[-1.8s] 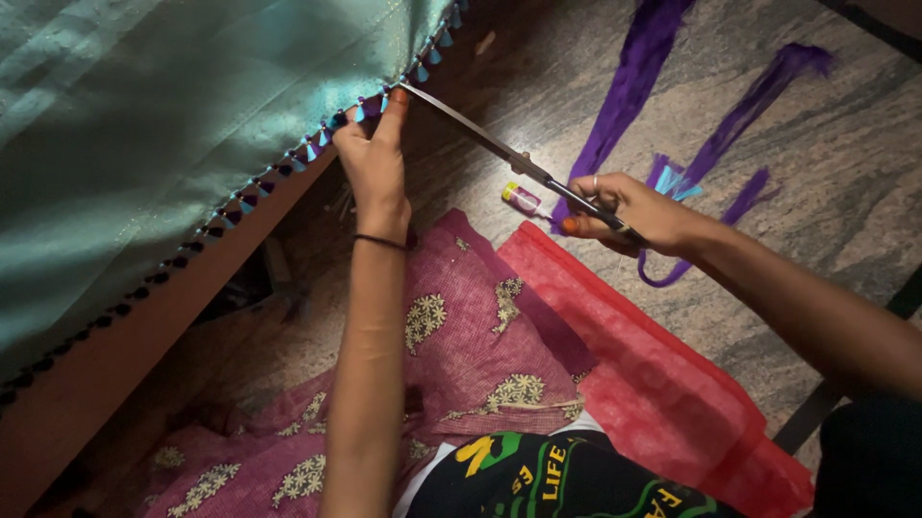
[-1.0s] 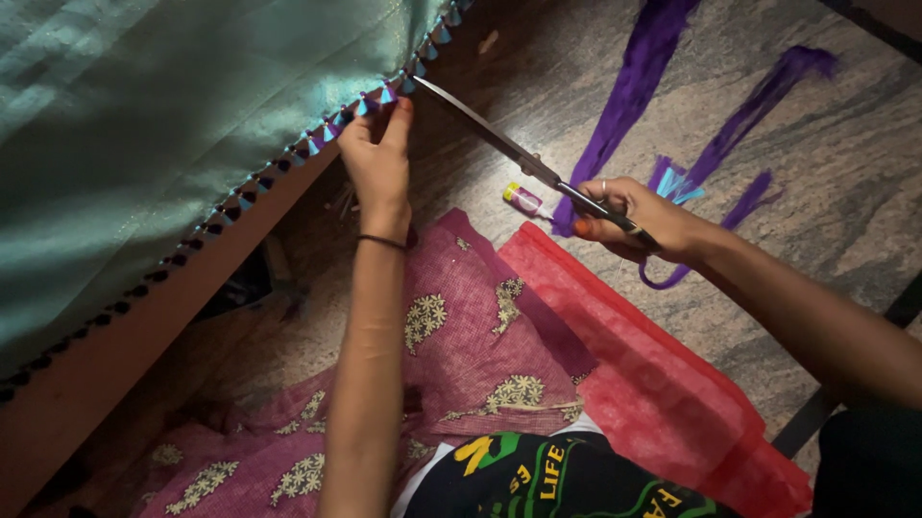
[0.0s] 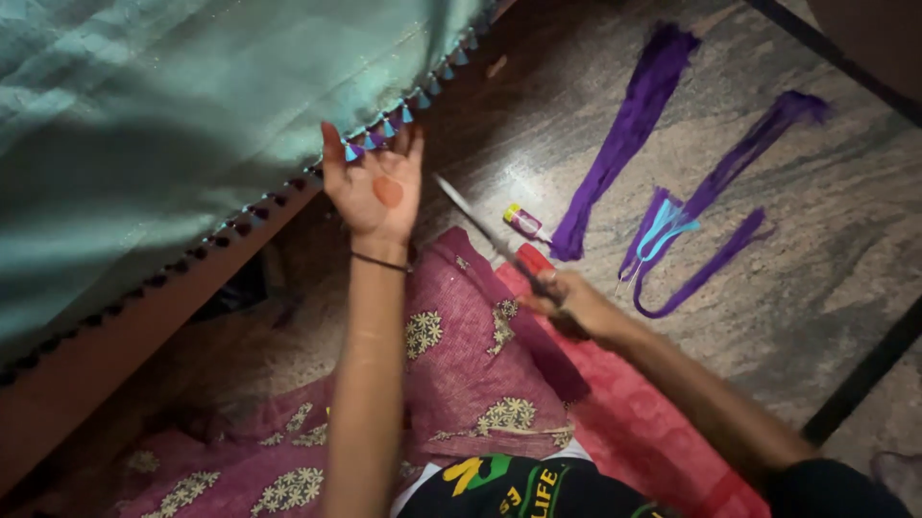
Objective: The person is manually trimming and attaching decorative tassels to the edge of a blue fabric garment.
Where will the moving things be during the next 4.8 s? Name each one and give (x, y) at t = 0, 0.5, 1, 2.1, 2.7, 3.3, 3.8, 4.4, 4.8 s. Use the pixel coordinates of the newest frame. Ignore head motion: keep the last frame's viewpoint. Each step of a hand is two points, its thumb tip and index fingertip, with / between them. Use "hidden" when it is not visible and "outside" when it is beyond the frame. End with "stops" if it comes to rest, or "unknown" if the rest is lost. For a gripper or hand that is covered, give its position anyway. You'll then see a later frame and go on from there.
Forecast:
black-handled metal scissors: (514, 260) (430, 343) (429, 348) (441, 343) (459, 337) (468, 336) (456, 334) (448, 336) (443, 332)
light blue fabric with tassels: (194, 115) (202, 118) (184, 123) (180, 169) (202, 182) (213, 174) (205, 175) (184, 192) (169, 216)
left hand: (328, 133)/(360, 112) (410, 139)/(404, 125) (359, 163)/(365, 148) (272, 198)/(320, 152) (300, 199)/(358, 159) (319, 189)/(368, 147) (268, 246)/(298, 168) (241, 282)/(278, 213) (220, 304)/(252, 235)
right hand: (523, 304)/(535, 307) (444, 390)/(471, 368) (442, 389)/(461, 364) (485, 389)/(494, 349) (493, 380)/(510, 344) stops

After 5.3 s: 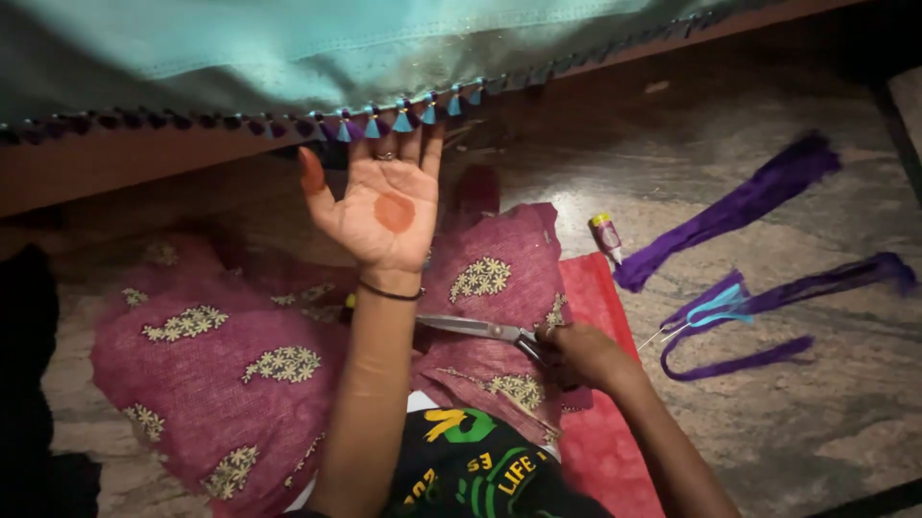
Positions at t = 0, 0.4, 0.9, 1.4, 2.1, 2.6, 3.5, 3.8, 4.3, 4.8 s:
black-handled metal scissors: (501, 332) (469, 370) stops
light blue fabric with tassels: (331, 55) (348, 55) (329, 39) (300, 61) (289, 76) (265, 74) (251, 66) (259, 63) stops
left hand: (298, 159)/(363, 111) (272, 158)/(341, 109) (199, 168)/(275, 121) (159, 185)/(224, 141) (129, 199)/(187, 162) (138, 196)/(187, 152) (131, 199)/(190, 130) (141, 197)/(199, 142) (147, 195)/(192, 133) (182, 193)/(220, 146)
right hand: (553, 373)/(550, 351) (455, 249)/(457, 176) (564, 154)/(467, 116) (539, 167)/(439, 138) (497, 172)/(392, 133) (383, 137)/(369, 138) (320, 153)/(319, 154) (321, 150)/(321, 149) (331, 154)/(333, 144) (391, 140)/(370, 136)

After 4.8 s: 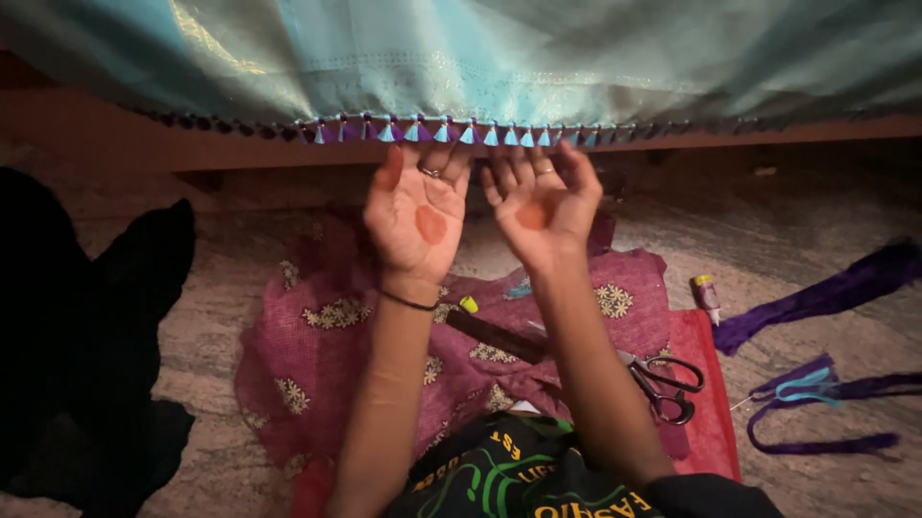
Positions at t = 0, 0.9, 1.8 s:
left hand: (387, 162)/(423, 128) (455, 133)/(463, 130) (484, 157)/(485, 156)
right hand: (557, 146)/(531, 141) (565, 127)/(542, 132) (561, 137)/(538, 139)

